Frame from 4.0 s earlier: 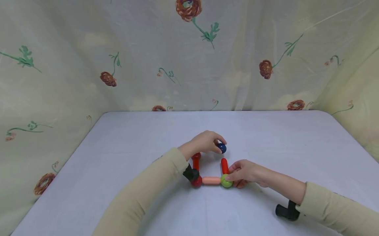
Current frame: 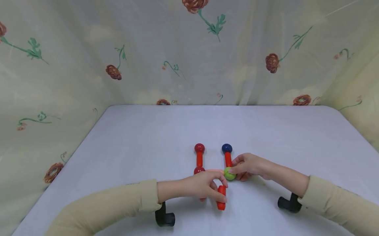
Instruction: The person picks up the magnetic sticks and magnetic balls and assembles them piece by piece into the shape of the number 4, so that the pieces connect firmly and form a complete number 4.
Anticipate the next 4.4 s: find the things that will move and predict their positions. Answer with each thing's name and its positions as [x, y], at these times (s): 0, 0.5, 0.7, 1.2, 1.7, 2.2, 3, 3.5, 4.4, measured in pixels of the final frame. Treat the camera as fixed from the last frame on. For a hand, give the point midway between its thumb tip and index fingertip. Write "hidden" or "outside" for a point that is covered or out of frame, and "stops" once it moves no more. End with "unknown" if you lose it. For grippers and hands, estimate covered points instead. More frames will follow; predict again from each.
red magnetic stick: [221, 198] [224, 224] [220, 224] [224, 229] [225, 230] [227, 216] [229, 206] [229, 203] [232, 192]
red magnetic ball: hidden hidden hidden hidden hidden [237, 232] [238, 225] [238, 223] [235, 210]
left hand: [228, 189] [230, 214] [226, 220] [228, 226] [229, 227] [230, 210] [233, 198] [232, 194] [219, 170]
right hand: [231, 166] [231, 166] [231, 166] [231, 166] [231, 166] [231, 166] [232, 166] [235, 193] [232, 191]

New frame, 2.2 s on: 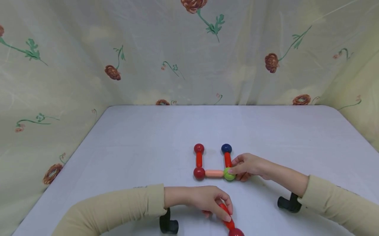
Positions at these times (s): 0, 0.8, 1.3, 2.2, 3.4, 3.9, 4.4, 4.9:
red magnetic stick: [227, 216] [229, 206] [229, 204] [232, 192] stops
red magnetic ball: [236, 233] [237, 225] [237, 223] [235, 210] [234, 207] stops
left hand: [230, 211] [232, 198] [231, 194] [219, 170] [216, 170] [216, 170] [191, 143] [203, 168]
right hand: [231, 166] [231, 166] [234, 194] [231, 191] [231, 189] [231, 188] unknown

